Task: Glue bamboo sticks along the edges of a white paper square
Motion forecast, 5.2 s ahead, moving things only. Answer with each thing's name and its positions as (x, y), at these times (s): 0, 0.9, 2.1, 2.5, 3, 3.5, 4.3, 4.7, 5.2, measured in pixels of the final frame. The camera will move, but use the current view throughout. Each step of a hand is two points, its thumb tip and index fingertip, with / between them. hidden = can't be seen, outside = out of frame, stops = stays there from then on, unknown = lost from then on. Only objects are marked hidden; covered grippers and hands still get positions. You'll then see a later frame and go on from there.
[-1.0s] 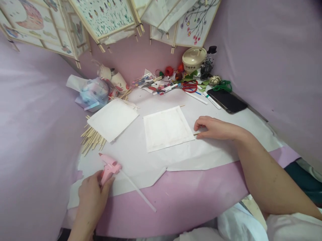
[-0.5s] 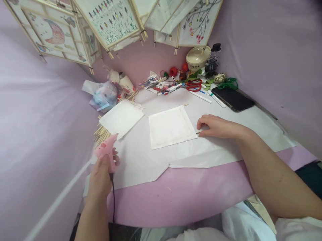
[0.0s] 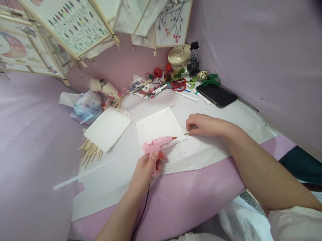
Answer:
pink hot glue gun: (155, 147) (165, 143) (165, 146) (162, 147) (156, 150) (154, 151) (148, 155) (142, 159) (138, 161)
left hand: (158, 150)/(164, 158) (169, 148)/(171, 160) (168, 150)/(170, 164) (165, 151)/(167, 165) (160, 153)/(161, 168) (158, 155)/(159, 170) (152, 159)/(154, 174) (146, 163)/(148, 178) (142, 165)/(143, 180)

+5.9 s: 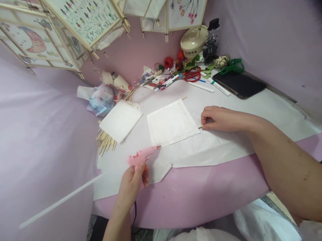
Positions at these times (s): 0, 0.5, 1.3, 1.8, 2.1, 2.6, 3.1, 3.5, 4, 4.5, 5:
pink hot glue gun: (141, 157) (139, 159) (135, 160) (135, 159) (130, 157) (117, 168) stops
left hand: (145, 160)/(148, 173) (143, 163)/(145, 177) (139, 163)/(140, 177) (139, 162)/(142, 176) (134, 161)/(139, 171) (123, 168)/(118, 173) (137, 155)/(138, 151) (155, 146)/(155, 140) (160, 142)/(150, 127) (163, 141)/(154, 127) (163, 140)/(156, 127)
right hand: (203, 127)/(206, 127) (203, 128)/(205, 126) (203, 128)/(205, 127) (203, 128)/(205, 127) (203, 128)/(205, 127) (204, 128)/(206, 127) (204, 117)/(208, 118) (203, 116)/(209, 117) (201, 118)/(206, 119) (200, 121)/(203, 120) (181, 160)/(174, 149)

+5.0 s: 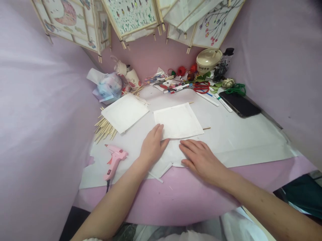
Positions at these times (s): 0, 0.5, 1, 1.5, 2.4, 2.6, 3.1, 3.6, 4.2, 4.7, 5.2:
left hand: (167, 139)/(164, 125) (169, 138)/(166, 123) (170, 138)/(166, 124) (169, 136)/(165, 126) (167, 135)/(165, 127) (168, 135)/(165, 126) (168, 135)/(165, 127) (163, 131)/(164, 123) (162, 130)/(163, 123) (161, 131)/(161, 122) (168, 155)/(172, 143)
right hand: (183, 159)/(177, 149) (175, 162)/(175, 142) (172, 160)/(174, 139) (172, 156)/(173, 137) (187, 149)/(189, 131) (187, 147)/(187, 131) (188, 143)/(189, 128) (167, 162)/(164, 145) (163, 161)/(162, 143) (166, 158)/(163, 143) (171, 149)/(167, 140)

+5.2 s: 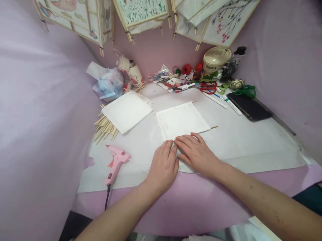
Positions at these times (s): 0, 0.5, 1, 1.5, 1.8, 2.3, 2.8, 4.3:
left hand: (174, 158)/(178, 146) (175, 155)/(176, 143) (175, 157)/(177, 146) (197, 158)/(192, 142) (197, 158)/(191, 142) (197, 161)/(191, 142) (191, 163)/(184, 143) (183, 164)/(176, 144)
right hand: (178, 153)/(173, 143) (178, 151)/(175, 140) (203, 143)/(198, 133) (196, 144)/(190, 136) (203, 139)/(198, 129) (198, 145)/(191, 132) (202, 145)/(197, 129) (202, 145)/(200, 128)

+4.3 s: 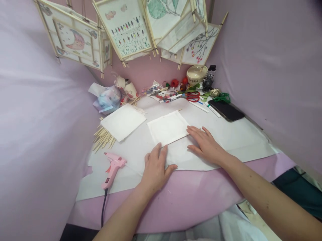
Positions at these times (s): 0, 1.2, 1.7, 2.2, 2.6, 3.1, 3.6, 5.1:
pink hot glue gun: (114, 165) (114, 165) (116, 163) (140, 152) (165, 141) (170, 142) stops
left hand: (174, 164)/(166, 146) (150, 171)/(151, 163) (119, 167)/(112, 166) unknown
right hand: (189, 145)/(186, 131) (187, 123)/(184, 121) (188, 124)/(185, 123) (187, 125)/(183, 123) (186, 126)/(179, 125) stops

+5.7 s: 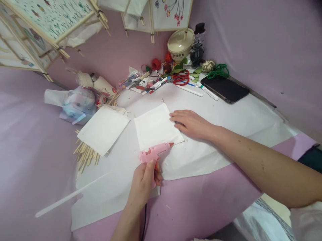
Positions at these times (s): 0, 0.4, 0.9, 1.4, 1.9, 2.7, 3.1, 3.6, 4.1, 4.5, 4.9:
pink hot glue gun: (154, 153) (149, 156) (143, 159) (141, 161) (135, 166) (130, 169) (125, 172) (126, 172) (125, 172) (121, 175) (122, 175)
left hand: (155, 158)/(160, 173) (151, 160)/(155, 175) (145, 164)/(150, 179) (143, 166)/(147, 181) (135, 172)/(142, 185) (131, 174)/(136, 189) (126, 177)/(134, 190) (126, 177)/(132, 192) (126, 178)/(131, 194) (123, 181)/(130, 193) (122, 180)/(130, 190)

